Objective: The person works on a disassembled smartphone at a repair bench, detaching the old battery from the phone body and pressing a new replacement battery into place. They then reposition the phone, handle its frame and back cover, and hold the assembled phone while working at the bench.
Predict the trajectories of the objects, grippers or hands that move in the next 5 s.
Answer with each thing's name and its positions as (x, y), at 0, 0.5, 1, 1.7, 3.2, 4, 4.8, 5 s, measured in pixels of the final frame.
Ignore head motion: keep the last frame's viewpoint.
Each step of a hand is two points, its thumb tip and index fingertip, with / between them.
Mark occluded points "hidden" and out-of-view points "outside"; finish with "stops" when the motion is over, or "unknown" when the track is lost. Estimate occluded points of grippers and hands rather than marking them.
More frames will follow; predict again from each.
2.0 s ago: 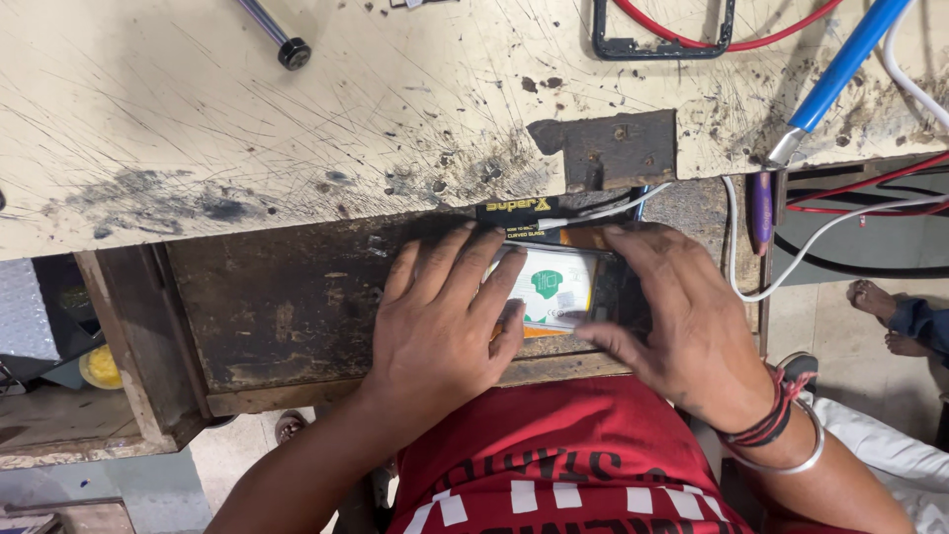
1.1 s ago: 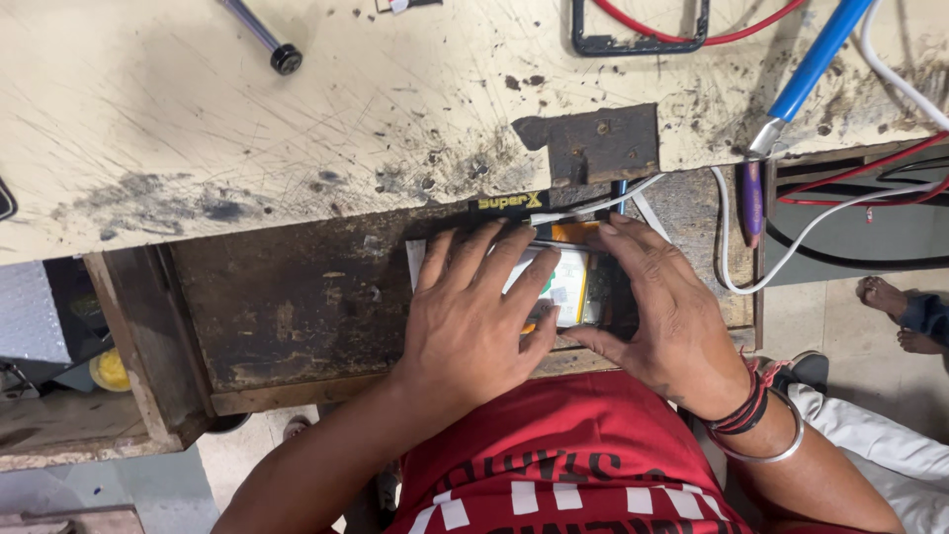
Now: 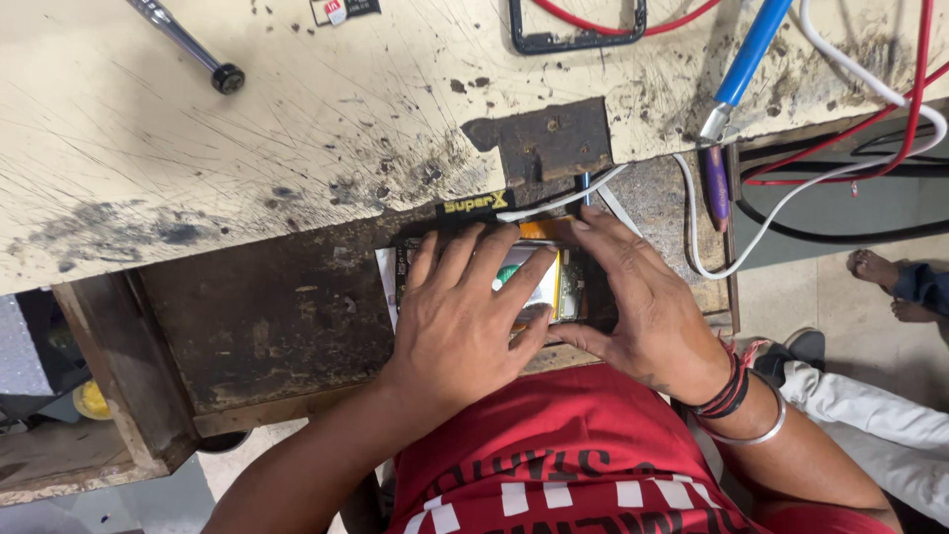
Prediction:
left hand: (546, 316)/(544, 251) (548, 317)/(545, 251) (552, 321)/(546, 250) (557, 325)/(553, 253) (561, 322)/(562, 246) stops
right hand: (554, 338)/(581, 226) (585, 291)/(589, 247) (585, 292)/(586, 250) (587, 289)/(586, 250) (586, 289)/(583, 250) (601, 282)/(591, 249) stops

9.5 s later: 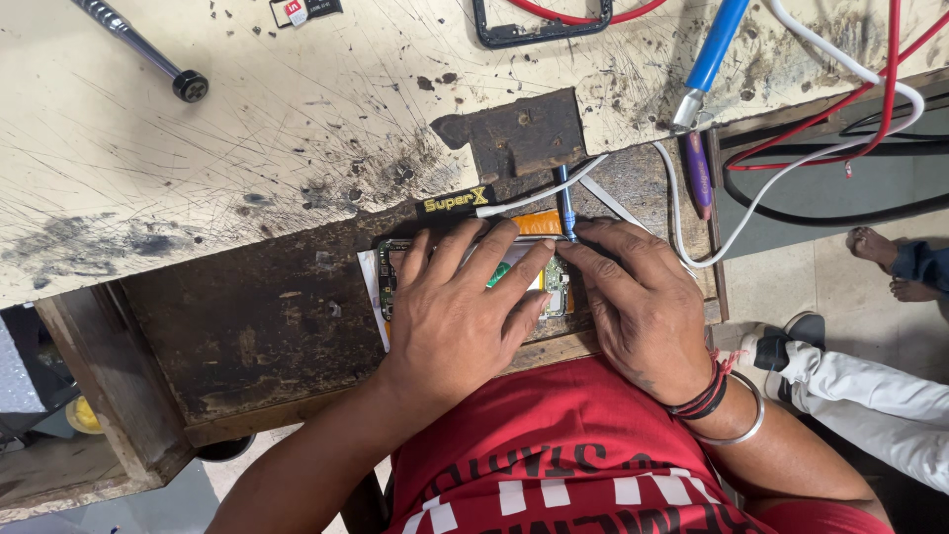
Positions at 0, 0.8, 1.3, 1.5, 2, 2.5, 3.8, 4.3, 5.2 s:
opened smartphone with white battery: (494, 279) (497, 279) (499, 277) (498, 276) (487, 257) (487, 260) (492, 300) (557, 320) (553, 347)
left hand: (545, 304)/(544, 248) (551, 303)/(549, 248) (550, 302)/(550, 245) (548, 303)/(548, 247) (550, 280)/(548, 223) (550, 283)/(548, 225) (503, 301)/(491, 259) (538, 327)/(526, 285) (496, 325)/(511, 294)
right hand: (590, 277)/(565, 241) (596, 272)/(577, 242) (593, 276)/(568, 238) (593, 275)/(571, 239) (593, 261)/(568, 226) (594, 271)/(572, 233) (609, 262)/(608, 233) (568, 300)/(559, 255) (564, 333)/(564, 302)

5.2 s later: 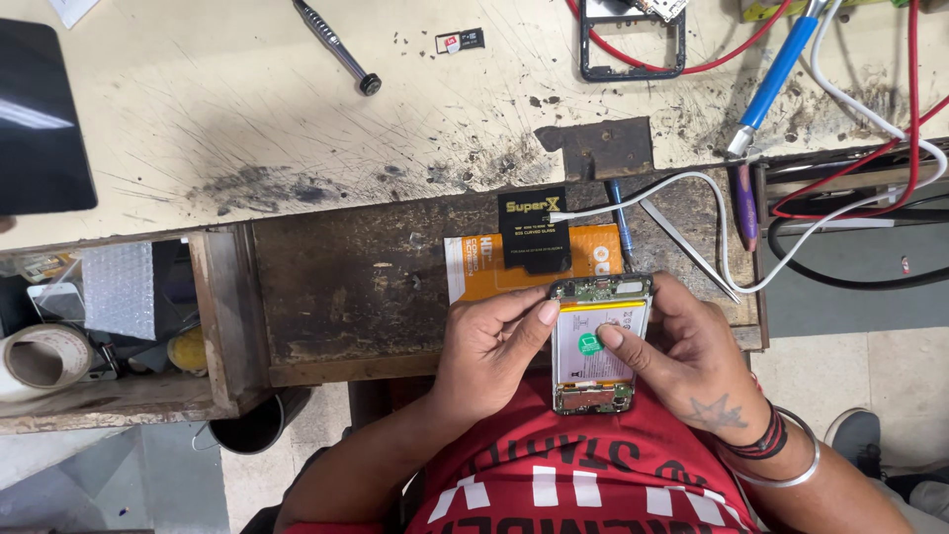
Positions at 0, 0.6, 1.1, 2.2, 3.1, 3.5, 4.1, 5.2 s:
opened smartphone with white battery: (598, 344) (596, 359) (594, 363) (594, 366) (594, 364) (594, 365) (594, 365) (534, 295)
left hand: (552, 310)/(566, 291) (550, 316)/(561, 305) (548, 318)/(560, 313) (551, 319)/(563, 323) (551, 319)/(564, 325) (549, 318)/(564, 323) (550, 318)/(562, 321) (504, 300)/(500, 266)
right hand: (608, 336)/(610, 311) (606, 354)/(615, 316) (603, 365)/(614, 320) (603, 371)/(617, 323) (602, 370)/(615, 322) (603, 368)/(615, 320) (602, 368)/(615, 321) (612, 310)/(631, 270)

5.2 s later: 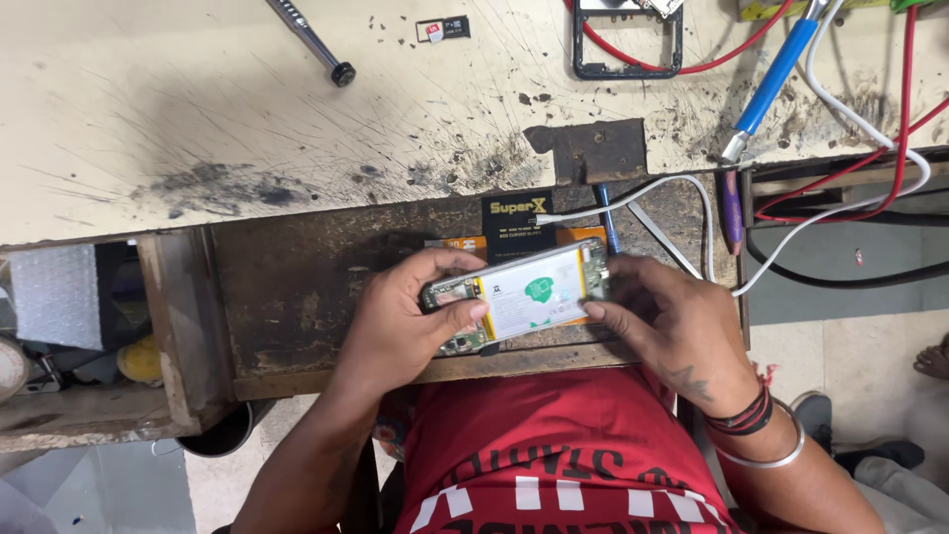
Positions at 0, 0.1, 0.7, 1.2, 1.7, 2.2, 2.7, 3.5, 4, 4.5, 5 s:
black SuperX card: (517, 223) (517, 223) (517, 223) (517, 223) (502, 217) (518, 204) stops
left hand: (487, 305)/(481, 268) (484, 302)/(478, 264) (497, 291)/(482, 240) (480, 344)/(458, 238) (477, 341)/(460, 245) (475, 337)/(459, 242) (454, 353)/(435, 295) (386, 398)/(348, 344) (379, 393)/(357, 370) (384, 417)/(352, 384) (380, 420)/(349, 383)
right hand: (596, 313)/(615, 272) (595, 316)/(610, 261) (604, 325)/(625, 264) (599, 333)/(601, 261) (548, 284)/(542, 221) (533, 261)/(545, 186) (736, 332)/(734, 319) (672, 375)/(724, 339) (674, 382)/(730, 348) (679, 397)/(728, 355) (693, 390)/(724, 338)

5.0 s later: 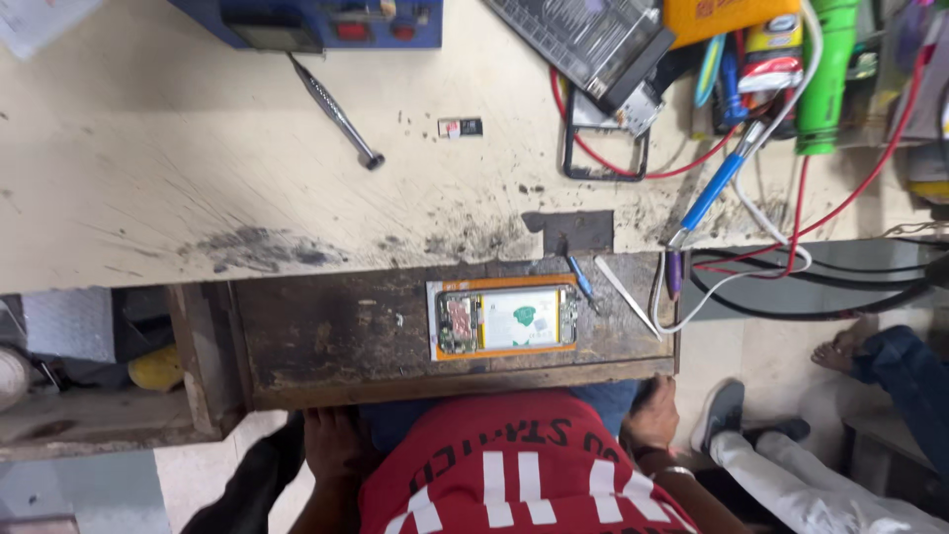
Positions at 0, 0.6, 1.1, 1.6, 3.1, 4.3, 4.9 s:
black rectangular circuit board: (581, 40) (581, 40) (561, 21) outside outside hidden hidden
small black and silver motherboard cover: (629, 113) (629, 113) hidden hidden (624, 102) (498, 408) (498, 408)
left hand: (364, 413)/(336, 381) (361, 395)/(332, 366) (348, 354)/(344, 338) (352, 351)/(350, 341) (343, 350)/(345, 336) (485, 424)/(490, 375) (485, 425)/(490, 383)
right hand: (632, 389)/(660, 349) (684, 358)/(728, 346) (566, 95)/outside (526, 29)/outside (620, 107)/(631, 79) (512, 421)/(507, 412) (509, 420)/(497, 379)

